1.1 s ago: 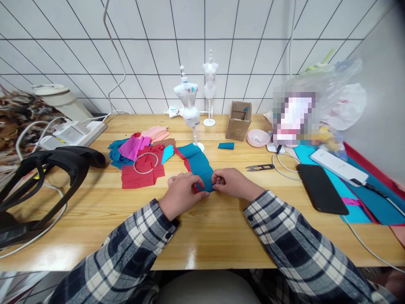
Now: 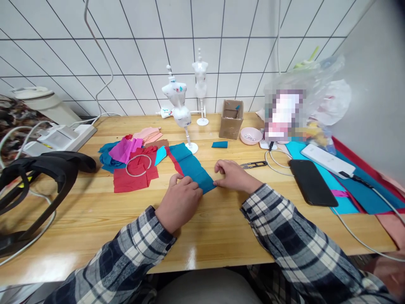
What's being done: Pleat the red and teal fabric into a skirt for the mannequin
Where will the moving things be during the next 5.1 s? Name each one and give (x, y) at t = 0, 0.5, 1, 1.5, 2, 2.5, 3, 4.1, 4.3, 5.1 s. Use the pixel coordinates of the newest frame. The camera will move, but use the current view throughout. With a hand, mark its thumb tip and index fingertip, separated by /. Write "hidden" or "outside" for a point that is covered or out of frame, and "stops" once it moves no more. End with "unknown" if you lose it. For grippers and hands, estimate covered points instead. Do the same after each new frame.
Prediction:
red and teal fabric strip: (191, 167) (188, 163) (186, 163) (223, 181) (215, 207) (202, 210) (204, 211) (203, 210) stops
left hand: (199, 192)/(198, 201) (193, 185)/(195, 185) (198, 183)/(199, 185) (191, 198)/(209, 196) (192, 163)/(193, 162) (200, 171)/(199, 169) (200, 172)/(199, 170) (191, 173)/(201, 176) (192, 176)/(200, 178) (192, 174)/(198, 173)
right hand: (214, 180)/(217, 171) (208, 180)/(205, 180) (205, 181)/(204, 182) (239, 166)/(236, 167) (211, 173)/(210, 174) (211, 170)/(210, 171) (210, 170)/(209, 170) (220, 173)/(212, 174) (221, 172)/(210, 169) (217, 171)/(213, 165)

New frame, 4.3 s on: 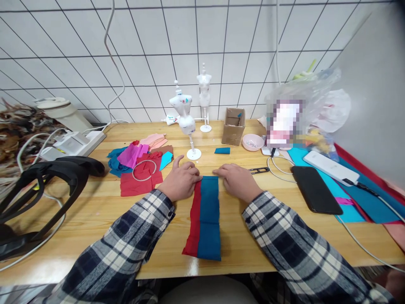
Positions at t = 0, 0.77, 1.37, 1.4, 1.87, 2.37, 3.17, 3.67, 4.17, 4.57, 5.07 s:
thin white tape ring: (144, 170) (144, 170) (144, 170) (144, 170) (144, 170) (144, 169) (175, 159) (196, 176) (194, 175) (194, 181) (193, 184)
left hand: (195, 181)/(203, 183) (195, 179)/(201, 178) (198, 176)/(199, 175) (198, 175)/(199, 175) (190, 169)/(189, 167) (135, 179)/(136, 176) (175, 172)/(176, 169) (198, 195)/(204, 190) (196, 191)/(198, 192) (196, 188)/(198, 189) (195, 193)/(195, 198)
right hand: (224, 177)/(213, 174) (219, 176)/(215, 171) (216, 176)/(214, 174) (216, 175)/(214, 174) (218, 173)/(215, 169) (224, 167)/(219, 165) (218, 170)/(213, 166) (200, 189)/(204, 174) (202, 188)/(208, 182) (204, 183)/(204, 183) (200, 192)/(201, 193)

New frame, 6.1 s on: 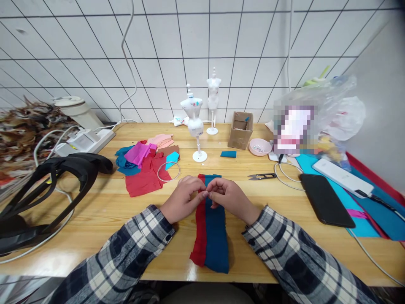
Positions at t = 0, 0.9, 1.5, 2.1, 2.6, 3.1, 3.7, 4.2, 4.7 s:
left hand: (208, 192)/(206, 195) (206, 194)/(215, 183) (209, 192)/(216, 187) (206, 188)/(210, 187) (203, 189)/(206, 191) (204, 191)/(206, 194) (203, 187)/(208, 189) (194, 179)/(199, 181) (195, 181)/(200, 183)
right hand: (207, 196)/(207, 193) (214, 183)/(210, 184) (213, 184)/(212, 188) (210, 188)/(206, 187) (207, 191)/(202, 191) (208, 190)/(206, 192) (218, 177)/(224, 182) (242, 121)/(238, 120) (249, 123)/(244, 116)

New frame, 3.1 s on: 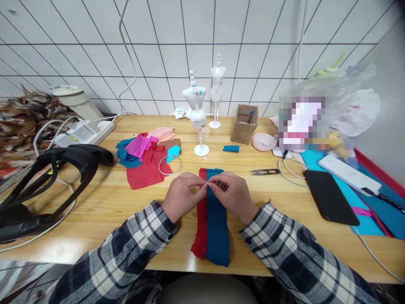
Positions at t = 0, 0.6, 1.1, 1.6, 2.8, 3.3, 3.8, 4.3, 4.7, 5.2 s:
left hand: (206, 185)/(208, 188) (205, 181)/(210, 183) (196, 173)/(201, 175) (197, 174)/(202, 177) (203, 177)/(207, 180) (208, 181)/(209, 169) (218, 169)/(217, 169) stops
right hand: (210, 184)/(208, 186) (221, 171)/(227, 177) (248, 114)/(243, 113) (254, 116)/(250, 109) (208, 176)/(204, 177) (224, 169)/(222, 170) (226, 170)/(222, 170) (222, 168)/(219, 168) (222, 169)/(218, 169) (222, 169)/(220, 162)

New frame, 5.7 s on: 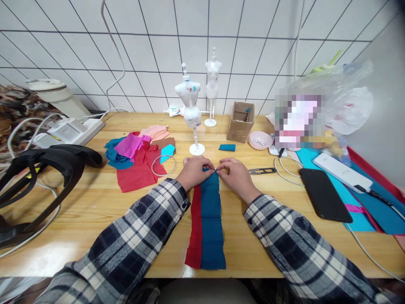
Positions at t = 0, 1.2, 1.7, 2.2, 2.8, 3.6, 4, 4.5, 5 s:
right hand: (218, 172)/(217, 172) (219, 169)/(217, 169) (220, 168)/(217, 169) (221, 167)/(219, 163) (220, 168)/(219, 163) (220, 169)/(219, 169) (219, 169)/(217, 166) (220, 170)/(219, 171) (220, 171)/(220, 171)

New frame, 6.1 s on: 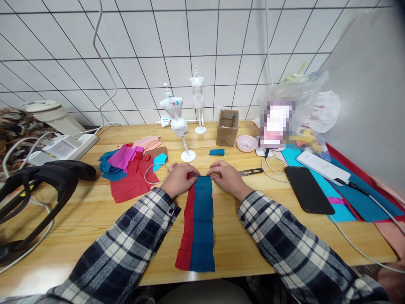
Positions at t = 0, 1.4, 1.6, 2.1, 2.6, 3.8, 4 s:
red and teal fabric strip: (198, 220) (200, 222) (199, 222) (198, 221) (191, 173) stops
left hand: (196, 178)/(199, 176) (196, 181)/(197, 183) (199, 177)/(197, 171) (199, 179)/(197, 182) (172, 160)/(173, 151) (196, 197)/(198, 201) (196, 199)/(198, 199)
right hand: (212, 176)/(207, 175) (208, 176)/(209, 176) (208, 178)/(209, 178) (206, 181)/(204, 180) (212, 176)/(211, 178) (207, 192)/(204, 194) (207, 192)/(205, 193)

